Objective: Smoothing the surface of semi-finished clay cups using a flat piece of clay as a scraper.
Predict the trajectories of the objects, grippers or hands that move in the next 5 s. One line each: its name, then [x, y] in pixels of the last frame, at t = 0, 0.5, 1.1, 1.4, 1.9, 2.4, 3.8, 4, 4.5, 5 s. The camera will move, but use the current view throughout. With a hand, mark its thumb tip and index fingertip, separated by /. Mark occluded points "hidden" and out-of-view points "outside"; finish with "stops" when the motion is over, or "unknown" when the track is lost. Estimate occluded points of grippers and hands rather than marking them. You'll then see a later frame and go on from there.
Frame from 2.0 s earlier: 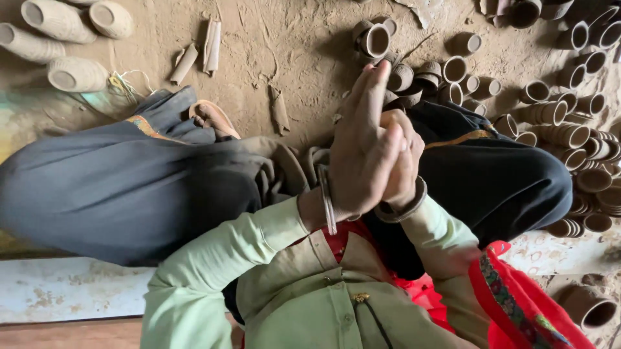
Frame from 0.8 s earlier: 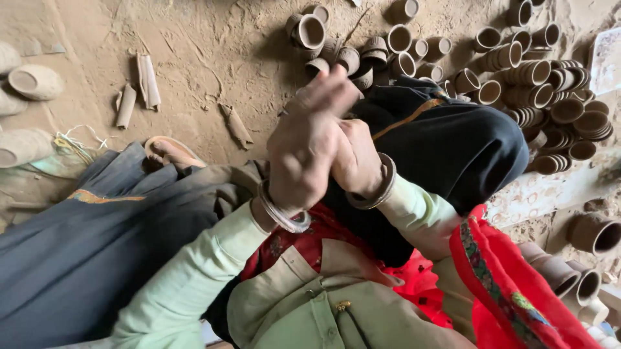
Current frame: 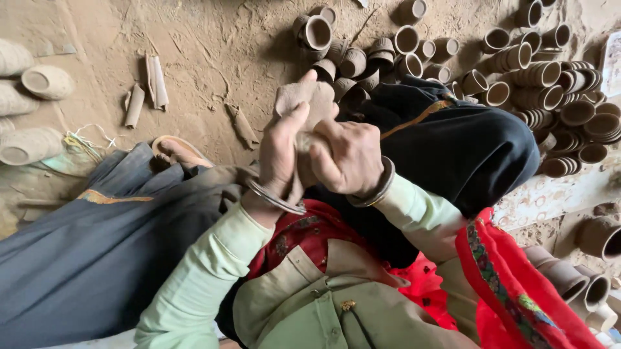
small patterned clay cup: [310, 151] [308, 157] [305, 164] [304, 167] hidden hidden hidden [314, 140] [328, 140] [341, 141]
flat clay-colored scraper sheet: [306, 111] [290, 145] [324, 155] [306, 122] [323, 143] [344, 168] [263, 150] [299, 114] [285, 184] [273, 116]
left hand: [302, 110]/[306, 67] [357, 176]/[387, 154] [385, 177]/[399, 136] [295, 93]/[309, 61] [360, 160]/[381, 120] [395, 210]/[412, 177] [364, 209]/[389, 181] [304, 116]/[310, 80] [378, 202]/[398, 169] [273, 109]/[281, 86]
right hand: [313, 147]/[312, 138] [327, 158]/[319, 147] [334, 104]/[371, 105] [313, 151]/[310, 141] [335, 115]/[344, 103] [317, 152]/[311, 135] [315, 132]/[302, 133] [316, 135]/[309, 130] [327, 139]/[304, 141] [349, 118]/[314, 128]

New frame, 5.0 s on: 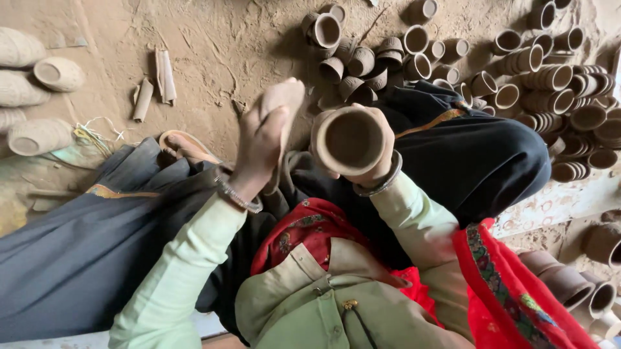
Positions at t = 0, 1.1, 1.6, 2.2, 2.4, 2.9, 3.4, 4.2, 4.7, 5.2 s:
small patterned clay cup: [350, 141] [321, 107] [334, 127] [322, 126] [331, 136] [333, 147] [328, 132] [356, 121] [332, 105] [456, 53]
flat clay-colored scraper sheet: [283, 114] [308, 133] [285, 136] [298, 157] [295, 160] [300, 166] [311, 170] [335, 157] [301, 85] [193, 90]
left hand: [284, 107]/[292, 84] [328, 141]/[320, 137] [336, 168]/[345, 143] [318, 143]/[324, 117] [331, 165]/[330, 136] [338, 179]/[339, 158] [321, 152]/[328, 147] [346, 166]/[342, 146] [276, 109]/[280, 58] [249, 106]/[268, 90]
right hand: [360, 118]/[323, 127] [332, 96]/[317, 99] [343, 95]/[324, 112] [322, 103]/[308, 100] [335, 111]/[315, 119] [345, 118]/[324, 123] [332, 114]/[315, 109] [366, 101]/[344, 98] [347, 110]/[373, 70] [393, 78]/[440, 48]

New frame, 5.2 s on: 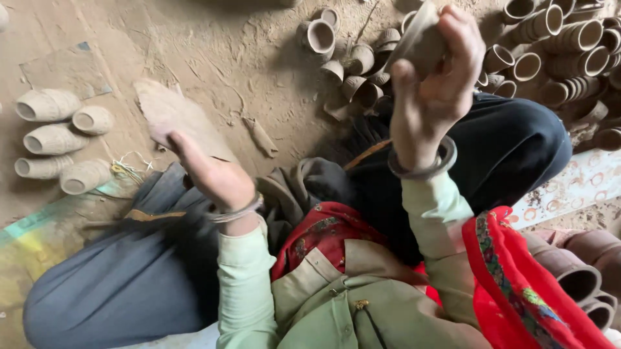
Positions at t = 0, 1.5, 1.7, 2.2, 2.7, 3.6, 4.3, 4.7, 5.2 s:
small patterned clay cup: [421, 43] [294, 139] [297, 142] [304, 145] [306, 147] [321, 130] [311, 140] [323, 137] [316, 138]
flat clay-colored scraper sheet: [182, 123] [234, 162] [249, 161] [249, 163] [212, 160] [252, 139] [241, 142] [307, 170] [308, 170]
left hand: [235, 127]/[251, 110] [219, 180]/[210, 151] [254, 192]/[243, 176] [243, 185]/[242, 167] [272, 190]/[278, 162] [310, 161]/[312, 137] [295, 161]/[301, 141] [323, 178]/[325, 154] [317, 172]/[325, 159]
right hand: [365, 77]/[402, 41] [311, 124]/[276, 122] [313, 127]/[278, 126] [327, 109]/[290, 132] [323, 111]/[287, 125] [323, 107]/[312, 116] [305, 123]/[299, 120] [335, 116]/[310, 118] [321, 109]/[308, 114]

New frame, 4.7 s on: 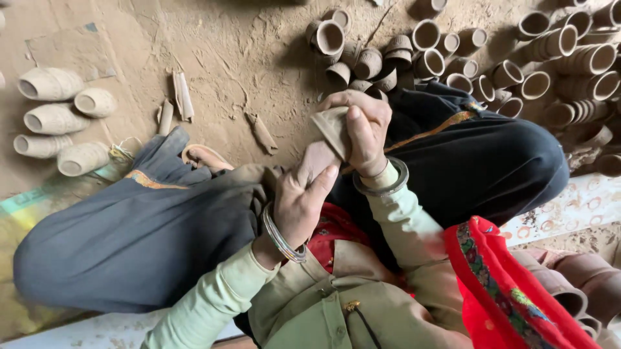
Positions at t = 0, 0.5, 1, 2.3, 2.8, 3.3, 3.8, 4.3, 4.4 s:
small patterned clay cup: [335, 130] [327, 130] [349, 124] [333, 99] [313, 108] [325, 103] [305, 116] [314, 111] [310, 113]
flat clay-colored scraper sheet: [316, 162] [315, 163] [212, 160] [255, 158] [277, 144] [297, 142] [262, 116] [238, 121] [227, 131]
left hand: [332, 171]/[336, 148] [325, 165]/[334, 153] [203, 158]/[199, 115] [248, 169]/[252, 150] [291, 157]/[288, 130] [314, 156]/[299, 120] [282, 140]/[276, 103] [234, 137]/[234, 101] [231, 148]/[219, 116]
right hand: [350, 109]/[324, 109] [335, 101]/[321, 106] [355, 88]/[322, 105] [368, 79]/[315, 89] [352, 108]/[318, 86] [343, 113]/[341, 73] [329, 127]/[324, 79] [349, 100]/[314, 76] [344, 98]/[307, 78]

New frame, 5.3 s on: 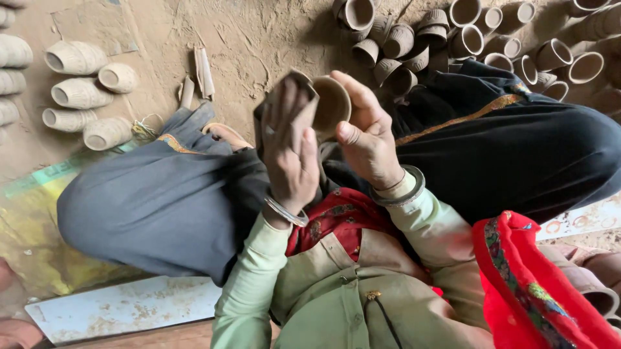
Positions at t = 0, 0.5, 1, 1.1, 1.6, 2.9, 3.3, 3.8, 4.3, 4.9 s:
small patterned clay cup: [330, 105] [339, 103] [350, 87] [342, 91] [351, 93] [343, 105] [318, 106] [340, 107] [351, 110] [352, 118]
flat clay-colored scraper sheet: [286, 109] [276, 114] [291, 135] [305, 136] [293, 131] [290, 102] [276, 91] [293, 101] [312, 110] [300, 113]
left hand: [316, 134]/[319, 99] [269, 124]/[274, 94] [289, 151]/[291, 123] [295, 150]/[299, 127] [293, 149]/[293, 115] [293, 115]/[298, 84] [287, 126]/[266, 107] [295, 140]/[285, 123] [310, 138]/[320, 95] [337, 138]/[337, 103]
right hand: [346, 123]/[343, 70] [370, 108]/[339, 65] [395, 79]/[342, 58] [394, 80]/[343, 59] [376, 81]/[338, 73] [369, 98]/[348, 78] [323, 139]/[339, 77] [318, 137]/[355, 81] [324, 138]/[355, 74] [327, 142]/[352, 87]

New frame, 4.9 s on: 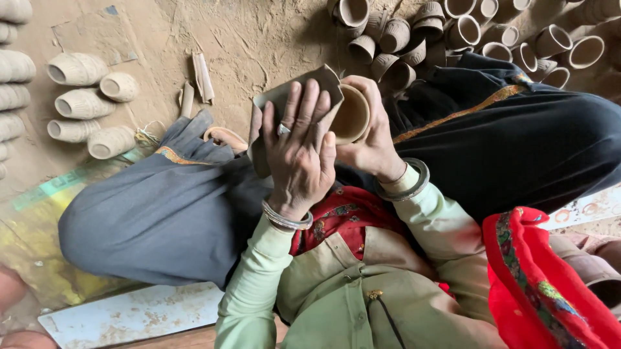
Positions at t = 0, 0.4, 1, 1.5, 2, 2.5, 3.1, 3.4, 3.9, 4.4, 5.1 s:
small patterned clay cup: [348, 113] [342, 114] [347, 109] [345, 114] [343, 109] [349, 110] [332, 116] [334, 114] [314, 125] [308, 120] [301, 119]
flat clay-colored scraper sheet: [294, 111] [290, 108] [289, 143] [293, 133] [298, 133] [257, 127] [259, 131] [262, 131] [277, 113] [283, 109] [284, 126]
left hand: [333, 135]/[332, 98] [312, 125]/[316, 90] [324, 160]/[318, 123] [331, 154]/[329, 123] [321, 150]/[324, 119] [257, 150]/[254, 123] [260, 150]/[257, 118] [261, 151]/[244, 116] [260, 122]/[275, 98] [269, 124]/[284, 104] [254, 111]/[291, 83]
right hand: [324, 139]/[347, 81] [328, 144]/[342, 83] [321, 139]/[347, 79] [321, 136]/[341, 84] [323, 133]/[344, 79] [321, 145]/[347, 79] [325, 150]/[339, 87] [313, 151]/[331, 86] [301, 159]/[314, 93] [307, 148]/[313, 97] [304, 155]/[319, 94]

